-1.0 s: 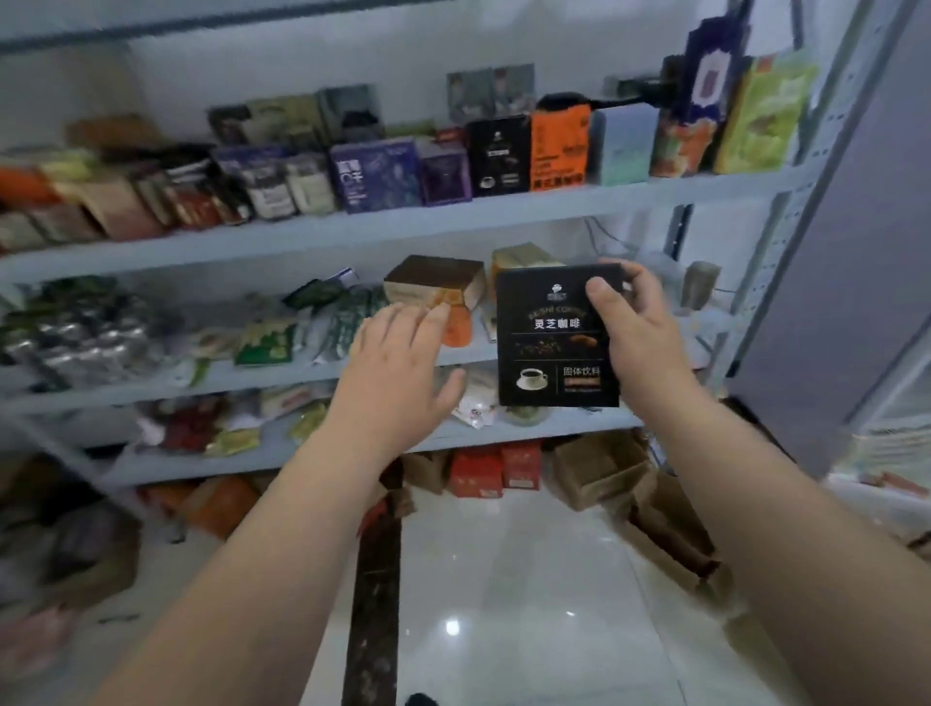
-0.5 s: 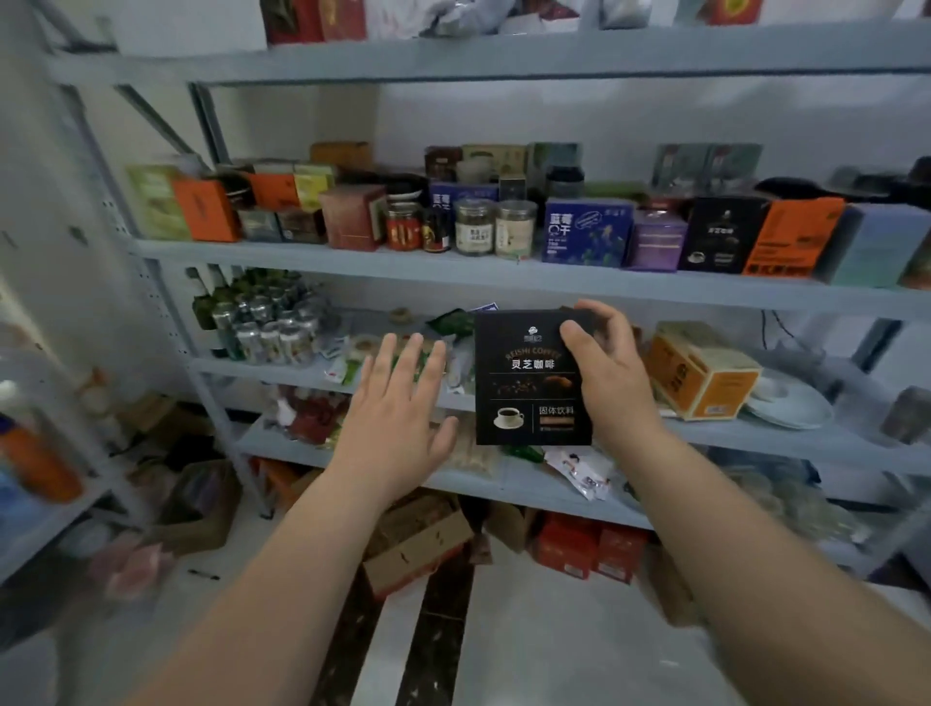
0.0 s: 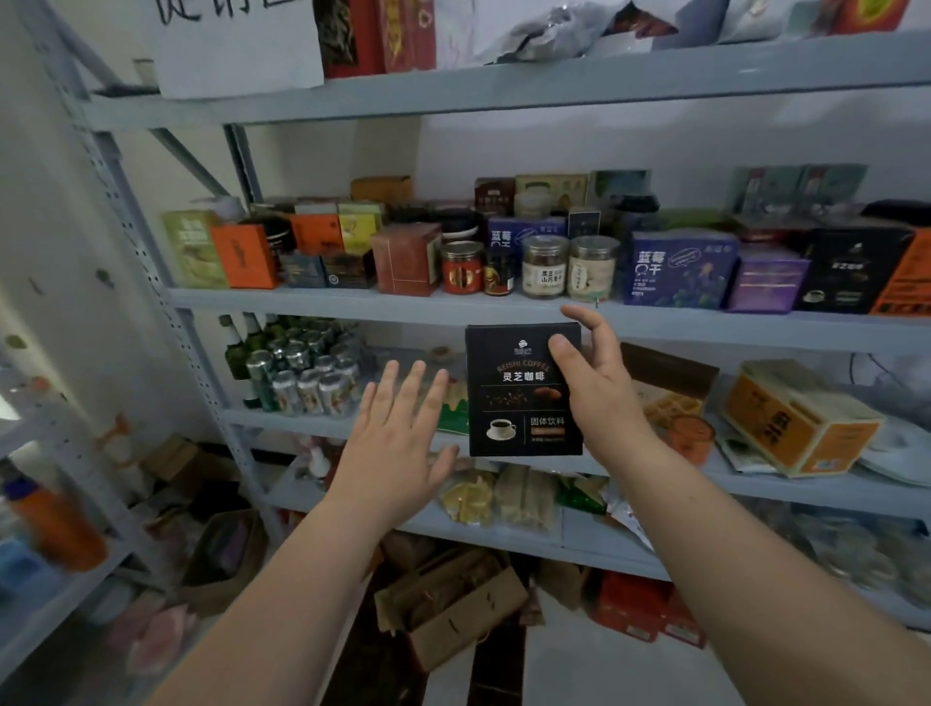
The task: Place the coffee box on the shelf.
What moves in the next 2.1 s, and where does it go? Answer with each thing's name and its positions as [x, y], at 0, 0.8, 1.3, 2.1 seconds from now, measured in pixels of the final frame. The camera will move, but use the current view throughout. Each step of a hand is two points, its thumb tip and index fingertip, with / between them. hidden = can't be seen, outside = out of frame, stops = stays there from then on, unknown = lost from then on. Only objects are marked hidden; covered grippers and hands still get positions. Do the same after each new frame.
black coffee box: [524, 389] [524, 206] [500, 194] [509, 242]
left hand: [455, 442]/[437, 369] [495, 291]/[482, 252] [489, 285]/[484, 248] [478, 285]/[482, 250]
right hand: [555, 336]/[559, 308] [539, 181]/[551, 164] [516, 176]/[519, 161] [529, 229]/[525, 216]

